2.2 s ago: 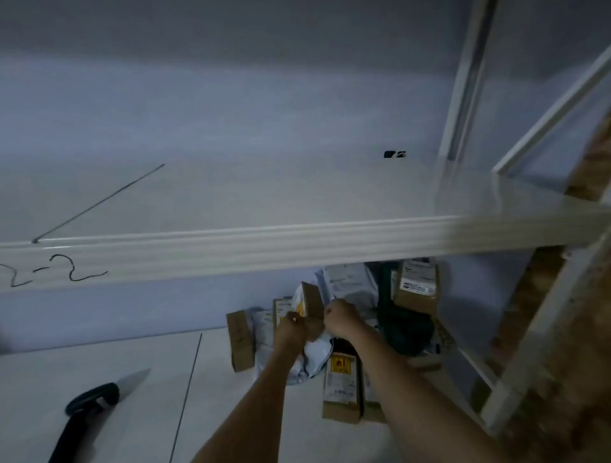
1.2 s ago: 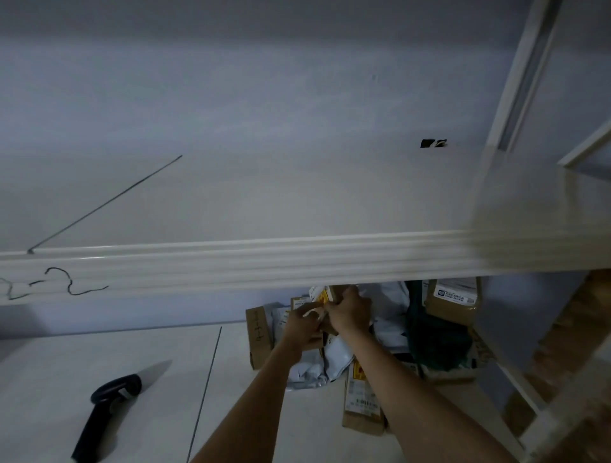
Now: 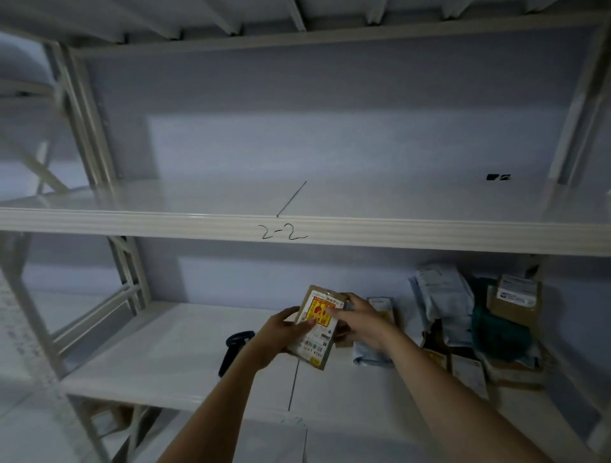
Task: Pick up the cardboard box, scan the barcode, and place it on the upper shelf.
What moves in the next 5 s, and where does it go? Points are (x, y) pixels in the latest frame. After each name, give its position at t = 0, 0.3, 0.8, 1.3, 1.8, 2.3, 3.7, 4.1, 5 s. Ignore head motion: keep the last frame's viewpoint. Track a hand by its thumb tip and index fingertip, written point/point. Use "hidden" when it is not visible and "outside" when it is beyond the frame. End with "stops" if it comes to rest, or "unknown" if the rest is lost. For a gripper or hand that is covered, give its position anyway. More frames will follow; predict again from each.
small cardboard box with yellow sticker: (317, 327) (267, 319) (243, 333) (266, 326) (273, 335) (276, 328) (272, 330) (269, 338) (237, 305)
black handheld barcode scanner: (234, 350) (234, 350) (234, 350) (234, 350) (235, 355) (230, 325) (222, 336) (224, 343) (220, 343)
left hand: (314, 321)/(308, 313) (241, 330)/(234, 317) (234, 302)/(236, 295) (234, 329)/(232, 324) (236, 354)/(229, 355) (235, 323)/(235, 324) (226, 339)/(225, 335) (222, 342)/(219, 344) (211, 302)/(218, 299)
right hand: (325, 311)/(329, 303) (278, 318)/(288, 308) (246, 313)/(253, 317) (261, 315)/(268, 318) (271, 322)/(285, 325) (270, 325)/(283, 316) (269, 323)/(287, 323) (269, 332)/(282, 329) (244, 294)/(243, 296)

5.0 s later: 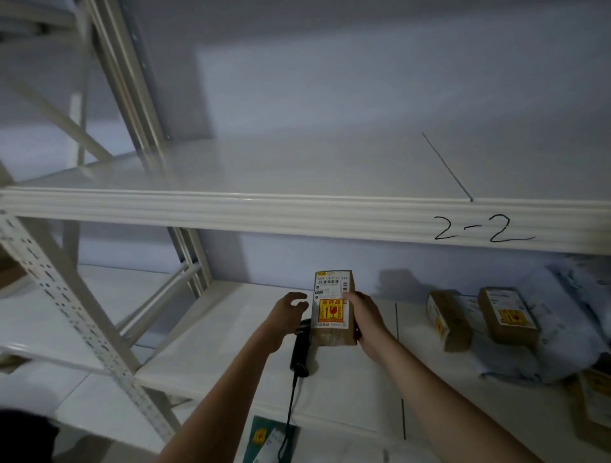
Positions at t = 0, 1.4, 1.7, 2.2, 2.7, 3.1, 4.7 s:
small cardboard box with yellow sticker: (333, 307) (185, 303) (82, 305) outside outside (44, 152) (122, 126)
left hand: (302, 305)/(307, 298) (172, 281)/(183, 271) (108, 248)/(125, 247) outside outside (76, 156)/(76, 139) (132, 142)/(127, 124)
right hand: (343, 295)/(338, 294) (207, 277)/(248, 264) (71, 306)/(94, 288) outside outside/(34, 117) (81, 158)/(97, 132) (147, 148)/(157, 129)

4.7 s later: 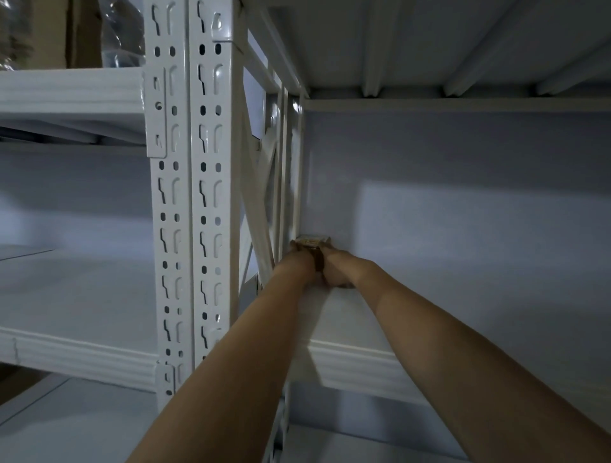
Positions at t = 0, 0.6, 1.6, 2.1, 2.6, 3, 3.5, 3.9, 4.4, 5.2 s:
left hand: (306, 263)/(293, 242) (404, 278)/(396, 266) outside outside outside outside outside outside outside outside
right hand: (324, 271)/(325, 250) (432, 273)/(443, 258) outside outside outside outside outside outside outside outside

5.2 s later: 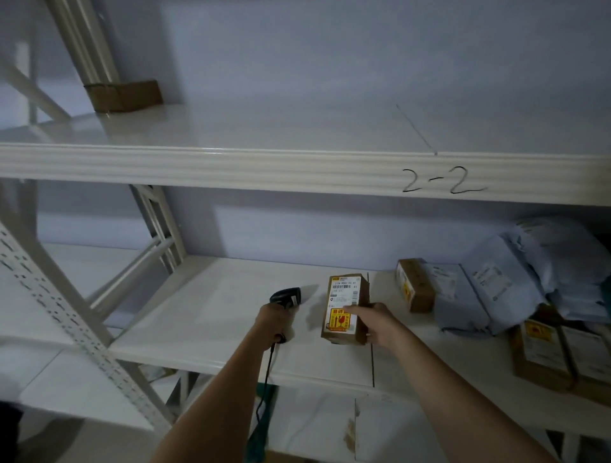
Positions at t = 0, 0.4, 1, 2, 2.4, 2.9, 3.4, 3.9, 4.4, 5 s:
small cardboard box with yellow sticker: (346, 308) (333, 306) (338, 302) (332, 290) (329, 292) (307, 294) (274, 297) (250, 307) (244, 314) (212, 274)
black handheld barcode scanner: (284, 309) (282, 315) (283, 307) (286, 278) (275, 277) (222, 287) (195, 294) (182, 302) (190, 315) (132, 315)
left hand: (290, 311)/(287, 317) (278, 318)/(272, 318) (284, 306)/(284, 304) (292, 276)/(292, 278) (281, 275)/(282, 276) (229, 290)/(226, 284) (201, 299)/(198, 291) (183, 304)/(182, 302) (185, 319)/(182, 315) (157, 270)/(170, 254)
right hand: (342, 311)/(346, 310) (320, 302)/(329, 302) (322, 295)/(336, 293) (315, 284)/(328, 280) (312, 285)/(325, 282) (296, 286)/(303, 290) (257, 291)/(265, 293) (221, 297)/(230, 301) (218, 300)/(225, 308) (177, 253)/(172, 261)

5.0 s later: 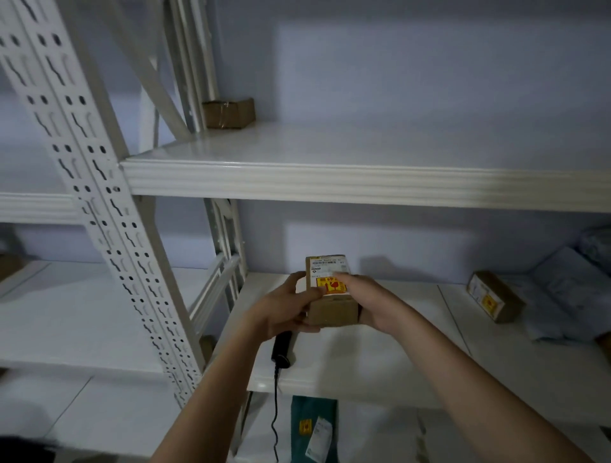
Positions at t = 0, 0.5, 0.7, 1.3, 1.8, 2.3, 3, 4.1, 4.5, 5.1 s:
small cardboard box with yellow sticker: (330, 291) (328, 247) (334, 197) (312, 81) (288, 127) (263, 119) (266, 118) (264, 113) stops
left hand: (327, 289)/(316, 272) (341, 265)/(315, 229) (349, 222)/(325, 167) (309, 85)/(283, 28) (254, 123)/(265, 111) (229, 112)/(244, 93) (235, 122)/(242, 94) outside (555, 286)/(551, 279) (475, 274)/(487, 274)
right hand: (331, 271)/(319, 279) (337, 286)/(332, 226) (341, 237)/(350, 178) (305, 113)/(322, 30) (301, 130)/(300, 110) (271, 108)/(269, 106) (275, 115)/(271, 86) outside outside (552, 282)/(555, 283)

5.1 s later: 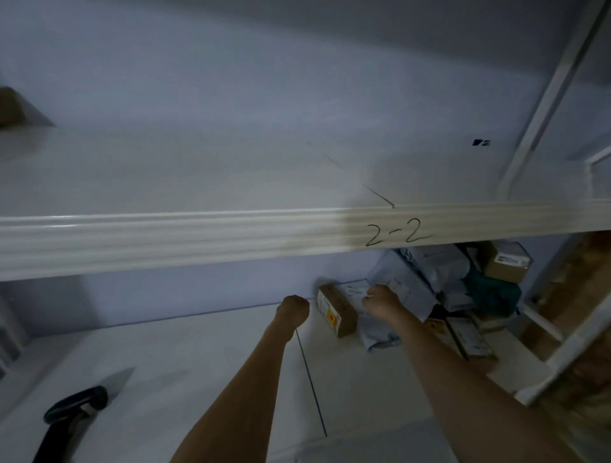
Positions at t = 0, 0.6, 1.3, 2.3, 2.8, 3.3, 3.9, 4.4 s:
small cardboard box with yellow sticker: (336, 309) (339, 307) (323, 313) (204, 334) (189, 361) (156, 368) (158, 379) (165, 368)
black handheld barcode scanner: (65, 423) (65, 423) (65, 423) (65, 423) (65, 423) (59, 442) (87, 432) (93, 384)
left hand: (300, 301)/(307, 302) (310, 306)/(311, 308) (279, 310)/(278, 313) (173, 347)/(179, 351) (168, 354)/(166, 346) (58, 401)/(62, 394) (77, 427)/(71, 430) (91, 375)/(96, 371)
right hand: (366, 298)/(372, 296) (340, 307)/(354, 304) (329, 311)/(335, 302) (225, 317)/(221, 323) (185, 367)/(184, 366) (134, 367)/(148, 365) (138, 380)/(149, 371) (142, 375)/(162, 357)

